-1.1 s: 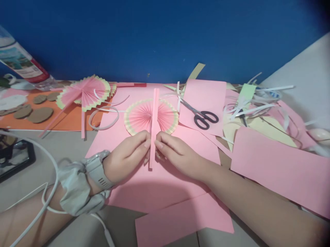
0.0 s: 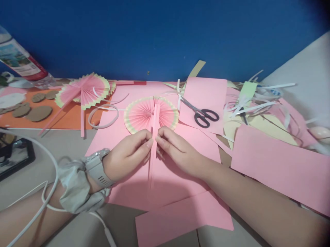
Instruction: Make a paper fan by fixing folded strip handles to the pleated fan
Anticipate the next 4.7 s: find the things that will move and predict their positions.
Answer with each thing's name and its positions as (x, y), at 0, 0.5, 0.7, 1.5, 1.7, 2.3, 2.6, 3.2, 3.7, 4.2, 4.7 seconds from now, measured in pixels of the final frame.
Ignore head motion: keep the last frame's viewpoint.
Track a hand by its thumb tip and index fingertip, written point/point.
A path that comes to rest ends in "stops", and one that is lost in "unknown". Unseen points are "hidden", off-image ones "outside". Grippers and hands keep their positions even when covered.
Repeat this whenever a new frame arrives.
folded pink paper strip handle: (154, 145) (155, 145) (154, 145) (155, 146) (154, 148) (154, 152) (155, 152) (159, 155) (155, 160) (153, 160) (151, 142)
left hand: (154, 140)/(151, 150) (155, 140)/(151, 150) (155, 141)/(153, 151) (156, 140)/(153, 152) (154, 138)/(148, 152) (154, 142)/(144, 153) (152, 145)/(143, 154) (154, 148)/(146, 158) (158, 154)/(144, 160) (157, 155)/(143, 160) (156, 145)/(151, 156)
right hand: (157, 136)/(161, 146) (159, 135)/(162, 148) (159, 136)/(161, 149) (158, 137)/(162, 148) (158, 137)/(162, 149) (156, 141)/(164, 151) (156, 143)/(165, 150) (159, 149)/(168, 153) (159, 150)/(166, 160) (157, 136)/(167, 145) (159, 136)/(160, 141)

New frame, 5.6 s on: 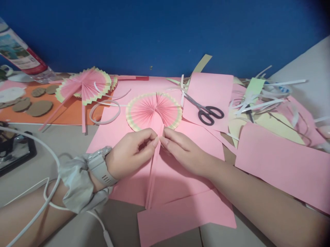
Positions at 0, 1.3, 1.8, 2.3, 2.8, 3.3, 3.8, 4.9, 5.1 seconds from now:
folded pink paper strip handle: (154, 167) (164, 173) (172, 158) (170, 154) (177, 166) (172, 166) (172, 169) (160, 150) (161, 150)
left hand: (157, 141)/(153, 149) (157, 138)/(149, 151) (157, 131)/(156, 136) (150, 129)/(151, 131) (152, 132)/(151, 134) (151, 136)/(154, 136) (156, 134)/(151, 141) (157, 131)/(157, 130) (156, 132)/(156, 131)
right hand: (160, 138)/(172, 147) (153, 153)/(162, 153) (155, 141)/(154, 159) (157, 139)/(153, 151) (154, 142)/(155, 152) (157, 144)/(155, 155) (156, 149)/(157, 155) (152, 148)/(156, 154) (153, 150)/(160, 153)

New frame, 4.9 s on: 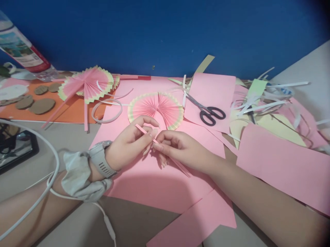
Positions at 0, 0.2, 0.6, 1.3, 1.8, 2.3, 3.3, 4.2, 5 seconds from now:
folded pink paper strip handle: (162, 149) (163, 149) (156, 143) (151, 141) (142, 138) (137, 135) (129, 126) (128, 125) (126, 131)
left hand: (159, 130)/(159, 130) (158, 131)/(158, 130) (161, 133)/(161, 131) (161, 136)/(163, 131) (162, 136)/(161, 131) (160, 136)/(161, 131) (151, 127)/(152, 122) (147, 123)/(147, 117) (158, 134)/(158, 130)
right hand: (154, 147)/(158, 153) (155, 149)/(162, 152) (153, 151)/(159, 153) (155, 147)/(161, 153) (157, 145)/(165, 151) (157, 143)/(164, 152) (157, 140)/(159, 149) (163, 135)/(161, 146) (158, 140)/(164, 151)

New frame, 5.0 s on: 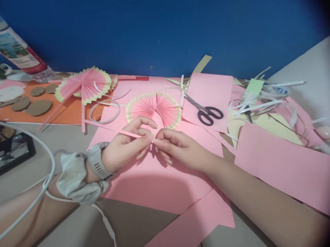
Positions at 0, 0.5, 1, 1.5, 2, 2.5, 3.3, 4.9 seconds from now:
folded pink paper strip handle: (123, 132) (117, 129) (116, 128) (129, 121) (135, 123) (130, 120) (128, 112) (157, 165)
left hand: (155, 134)/(155, 130) (156, 131)/(157, 128) (157, 133)/(157, 128) (140, 114)/(135, 111) (123, 106)/(119, 96) (160, 150)/(166, 134) (143, 117)/(146, 127) (150, 121)/(145, 133)
right hand: (155, 140)/(161, 151) (155, 138)/(160, 153) (155, 138)/(156, 154) (159, 137)/(168, 151) (168, 144)/(177, 159) (171, 149)/(179, 167) (157, 141)/(155, 162) (160, 158)/(144, 159)

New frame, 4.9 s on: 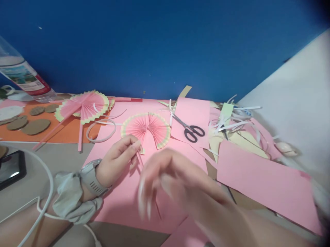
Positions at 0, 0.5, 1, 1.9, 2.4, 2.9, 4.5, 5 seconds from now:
folded pink paper strip handle: (148, 182) (158, 196) (149, 169) (156, 192) (158, 198) stops
left hand: (143, 143)/(139, 152) (150, 158)/(148, 162) (150, 160)/(152, 160) (148, 153)/(150, 155) (151, 159)/(153, 160) (152, 158)/(153, 159) (149, 159)/(153, 158) (141, 147)/(144, 140)

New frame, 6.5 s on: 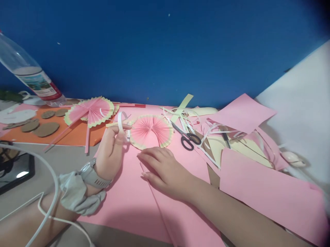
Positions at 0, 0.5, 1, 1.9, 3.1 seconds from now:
white double-sided tape roll: (123, 127) (113, 123) (131, 132) (134, 143) (149, 150)
left hand: (123, 133)/(129, 131) (116, 134)/(119, 137) (125, 140)/(131, 145) (135, 145)/(138, 143) (151, 155)/(149, 163)
right hand: (144, 174)/(140, 157) (146, 168)/(143, 150) (157, 154)/(151, 136) (149, 166)/(145, 150) (161, 160)/(159, 167)

